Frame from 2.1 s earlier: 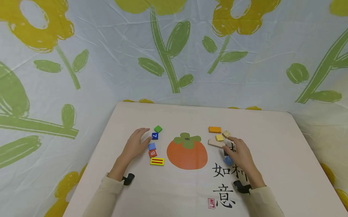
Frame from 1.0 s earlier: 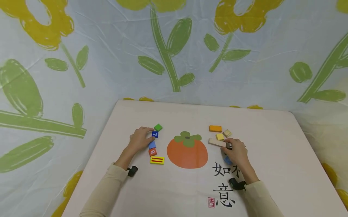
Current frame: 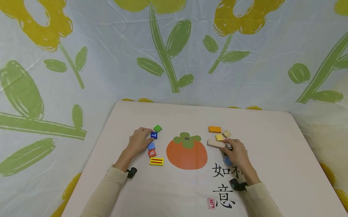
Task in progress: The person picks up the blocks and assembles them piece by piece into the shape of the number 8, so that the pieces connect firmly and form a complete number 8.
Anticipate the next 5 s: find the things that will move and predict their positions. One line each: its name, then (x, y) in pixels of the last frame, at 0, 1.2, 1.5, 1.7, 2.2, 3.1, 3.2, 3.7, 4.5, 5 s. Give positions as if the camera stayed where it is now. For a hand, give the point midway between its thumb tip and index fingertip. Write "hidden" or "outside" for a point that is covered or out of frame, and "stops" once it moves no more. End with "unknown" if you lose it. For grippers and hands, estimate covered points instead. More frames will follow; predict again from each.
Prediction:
dark blue block with number 7: (154, 136) (176, 132) (177, 133) (177, 135) stops
long plain wooden block: (216, 143) (191, 139) stops
left hand: (154, 136) (175, 133) (177, 134) (178, 135) (180, 135) (180, 135) (180, 135) (180, 134) (155, 137) (153, 132)
right hand: (224, 145) (198, 141) stops

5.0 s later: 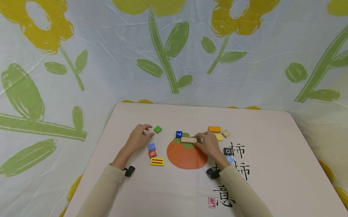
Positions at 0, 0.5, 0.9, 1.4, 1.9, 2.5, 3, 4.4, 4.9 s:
green square block: (158, 129) (158, 129) (158, 129) (159, 130) (167, 134) (175, 141) (179, 145) stops
left hand: (153, 131) (158, 131) (158, 131) (158, 132) (166, 137) (174, 143) (178, 147) stops

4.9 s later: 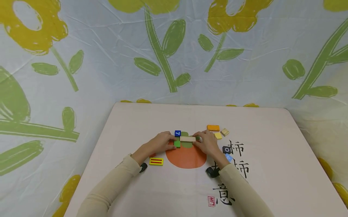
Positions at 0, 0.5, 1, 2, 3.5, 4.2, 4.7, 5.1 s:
light blue block with white marking: (229, 157) (229, 157) (229, 157) (229, 157) (228, 157) (216, 144) (203, 134) (199, 132)
right hand: (194, 140) (194, 140) (202, 136) (232, 150) (232, 160) (219, 146) (206, 136) (202, 134)

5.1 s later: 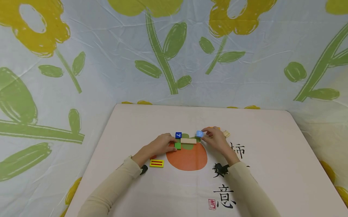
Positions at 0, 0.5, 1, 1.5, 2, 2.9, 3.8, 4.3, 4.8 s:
right hand: (203, 136) (202, 136) (202, 137) (202, 136) (206, 133) (228, 139) (231, 153) (231, 153) (228, 152)

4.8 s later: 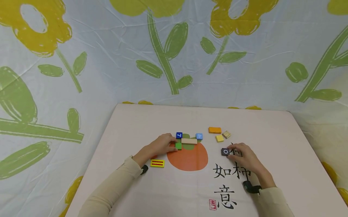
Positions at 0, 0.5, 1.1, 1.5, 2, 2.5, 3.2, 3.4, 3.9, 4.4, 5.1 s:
black block with white 0: (225, 152) (213, 148) (202, 147) stops
left hand: (179, 148) (179, 148) (179, 148) (178, 148) (178, 148) (179, 148) (179, 148) (179, 148) (177, 146) (165, 142) (149, 151)
right hand: (229, 153) (217, 150) (205, 148) stops

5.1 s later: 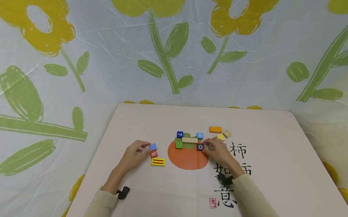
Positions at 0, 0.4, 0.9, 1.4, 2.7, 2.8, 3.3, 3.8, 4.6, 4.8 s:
red block with white B: (154, 154) (154, 154) (154, 154) (154, 154) (167, 151) (169, 152) (175, 154) (177, 154) stops
left hand: (150, 149) (151, 154) (151, 156) (151, 157) (165, 154) (167, 155) (173, 156) (175, 157) stops

